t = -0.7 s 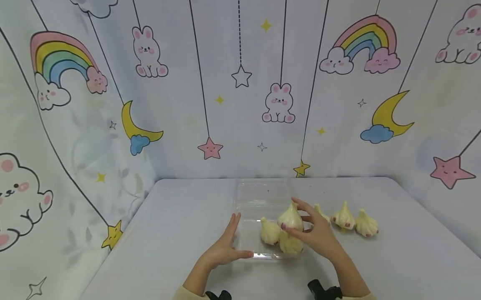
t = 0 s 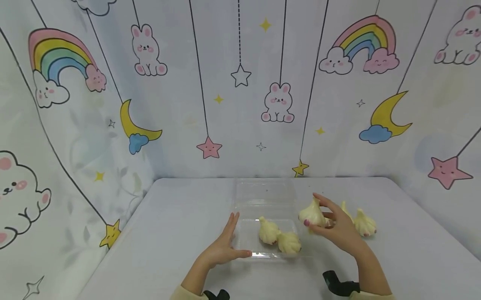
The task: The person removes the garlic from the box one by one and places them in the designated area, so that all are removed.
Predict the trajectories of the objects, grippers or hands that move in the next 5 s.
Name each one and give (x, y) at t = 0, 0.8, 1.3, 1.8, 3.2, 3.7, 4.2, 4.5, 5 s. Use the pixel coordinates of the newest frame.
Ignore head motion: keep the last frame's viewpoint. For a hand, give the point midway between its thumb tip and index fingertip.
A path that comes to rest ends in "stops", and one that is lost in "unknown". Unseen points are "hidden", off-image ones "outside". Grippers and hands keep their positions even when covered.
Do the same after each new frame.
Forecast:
white garlic bulb: (312, 215) (326, 218) (325, 226) (325, 231) (325, 237) stops
right hand: (312, 211) (324, 213) (324, 223) (322, 231) (324, 232) (327, 220) (324, 211) (319, 209) (305, 211)

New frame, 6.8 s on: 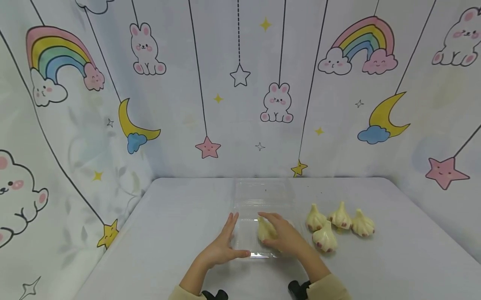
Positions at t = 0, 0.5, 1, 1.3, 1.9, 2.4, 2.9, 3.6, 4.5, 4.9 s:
white garlic bulb: (266, 232) (263, 233) (262, 232) (263, 231) (264, 227) (270, 225) (283, 222) (309, 220) (334, 223) (342, 222)
right hand: (262, 228) (260, 231) (259, 229) (259, 228) (261, 224) (267, 221) (281, 218) (308, 216) (335, 217) (345, 218)

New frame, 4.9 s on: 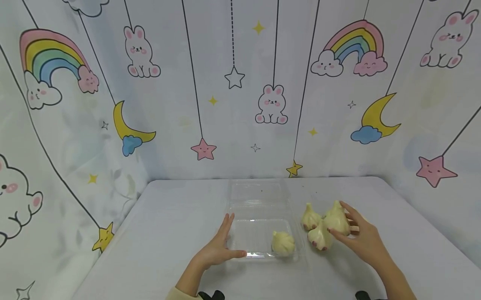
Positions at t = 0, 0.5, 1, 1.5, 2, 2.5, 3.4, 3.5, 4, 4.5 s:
white garlic bulb: (336, 220) (341, 225) (340, 231) stops
right hand: (338, 216) (342, 221) (340, 228) (339, 231) (339, 228) (339, 224) (316, 224) (313, 225) (298, 230) (285, 234)

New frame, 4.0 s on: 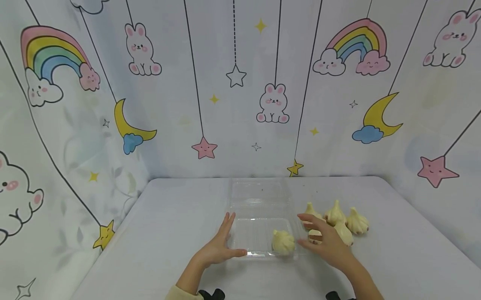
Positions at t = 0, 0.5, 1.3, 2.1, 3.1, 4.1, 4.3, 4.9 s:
white garlic bulb: (283, 242) (283, 242) (280, 241) (276, 239) (292, 226) (320, 222) (327, 222) (345, 222)
right hand: (298, 230) (286, 234) (274, 241) (270, 236) (287, 224) (317, 219) (324, 218) (344, 219)

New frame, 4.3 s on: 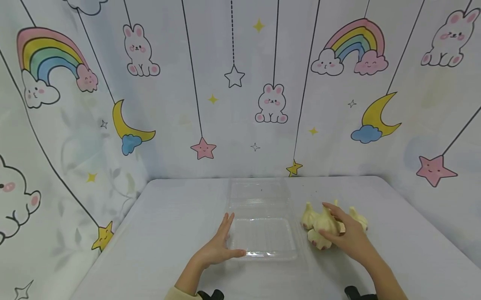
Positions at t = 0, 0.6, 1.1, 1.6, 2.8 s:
white garlic bulb: (325, 223) (344, 222) (359, 223) (361, 227) (363, 234)
right hand: (323, 218) (343, 219) (358, 219) (360, 223) (360, 230)

